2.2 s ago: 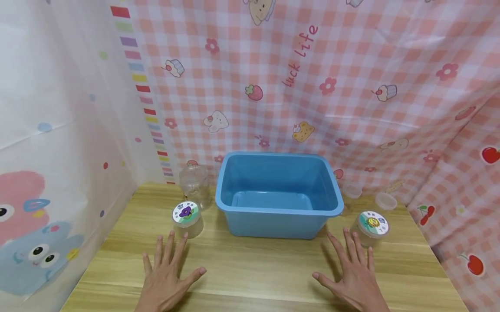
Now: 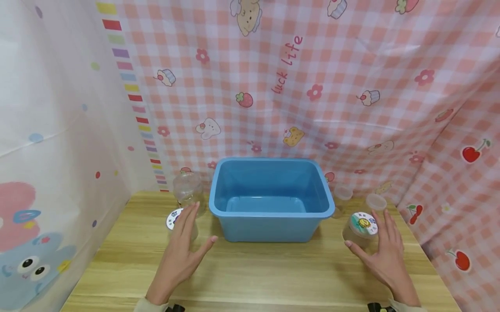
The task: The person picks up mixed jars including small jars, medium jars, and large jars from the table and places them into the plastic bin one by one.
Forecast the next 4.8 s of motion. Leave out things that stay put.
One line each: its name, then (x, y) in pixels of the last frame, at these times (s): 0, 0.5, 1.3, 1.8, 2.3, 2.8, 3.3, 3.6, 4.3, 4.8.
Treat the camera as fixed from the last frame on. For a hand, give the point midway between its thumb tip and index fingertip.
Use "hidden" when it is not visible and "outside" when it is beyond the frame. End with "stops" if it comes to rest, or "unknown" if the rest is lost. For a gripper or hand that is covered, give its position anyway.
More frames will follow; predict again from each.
clear jar with yellow cartoon lid label: (360, 229) (360, 229) (361, 229) (360, 229) (358, 230) (356, 231) (356, 226) (358, 223) (361, 210) (360, 200)
left hand: (209, 217) (222, 210) (227, 214) stops
right hand: (354, 223) (362, 223) (361, 223) (360, 224) (357, 224) (356, 225) (356, 223) (358, 219) (361, 206) (358, 197)

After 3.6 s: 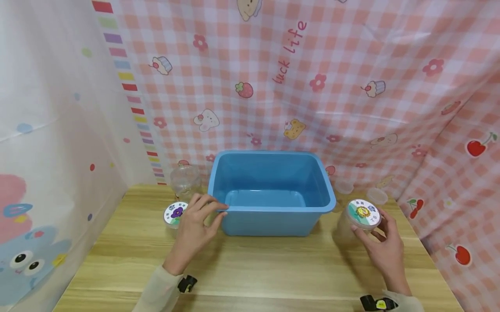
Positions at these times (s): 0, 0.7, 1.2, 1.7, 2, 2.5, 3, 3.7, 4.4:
clear jar with yellow cartoon lid label: (359, 218) (363, 205) (362, 195) (353, 185) (345, 181) (332, 177) (322, 177) (295, 196) (295, 196)
right hand: (359, 214) (362, 201) (361, 192) (352, 183) (342, 179) (327, 174) (316, 176) (311, 183) (330, 186)

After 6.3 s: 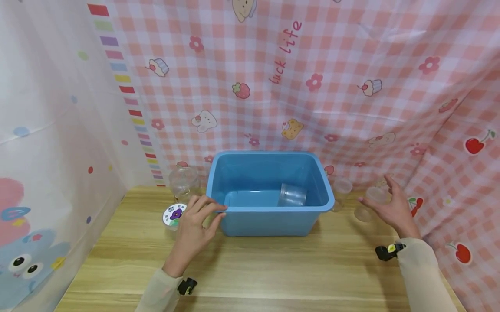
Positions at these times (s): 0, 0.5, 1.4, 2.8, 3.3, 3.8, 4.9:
small clear jar with translucent lid: (370, 203) (371, 203) (370, 203) (373, 197) (370, 194) (367, 188) (355, 175)
right hand: (367, 184) (367, 190) (363, 196) (366, 190) (362, 188) (358, 182) (347, 171)

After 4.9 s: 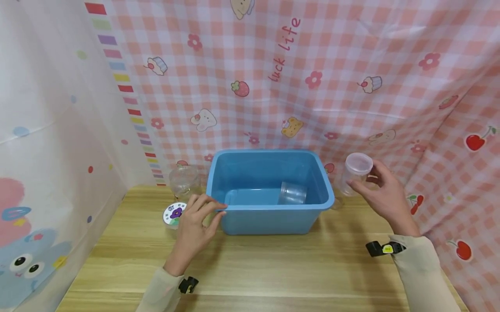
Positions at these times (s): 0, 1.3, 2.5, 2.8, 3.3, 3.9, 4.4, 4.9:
small clear jar with translucent lid: (355, 173) (313, 166) hidden hidden hidden hidden hidden hidden
right hand: (347, 169) (304, 165) (307, 167) (315, 165) (327, 162) (338, 167) (339, 175) (337, 181)

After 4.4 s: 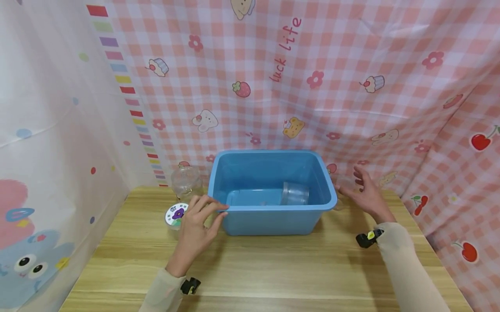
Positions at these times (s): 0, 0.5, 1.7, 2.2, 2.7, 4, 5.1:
small clear jar with translucent lid: (343, 192) (343, 191) (344, 191) (345, 188) (345, 185) (347, 171) (332, 161)
right hand: (341, 175) (339, 182) (338, 185) (338, 184) (338, 182) (342, 168) (324, 159)

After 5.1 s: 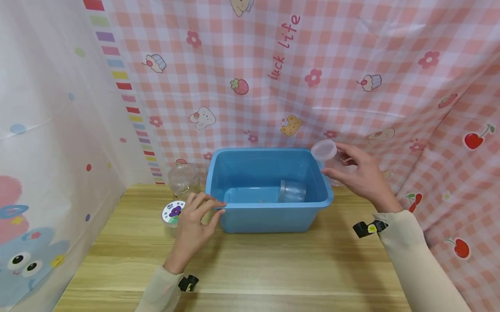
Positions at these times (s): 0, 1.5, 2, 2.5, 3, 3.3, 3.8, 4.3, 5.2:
right hand: (321, 157) (295, 176) (296, 174) (296, 178) (298, 186) (300, 192) (305, 200) (309, 205) (309, 205)

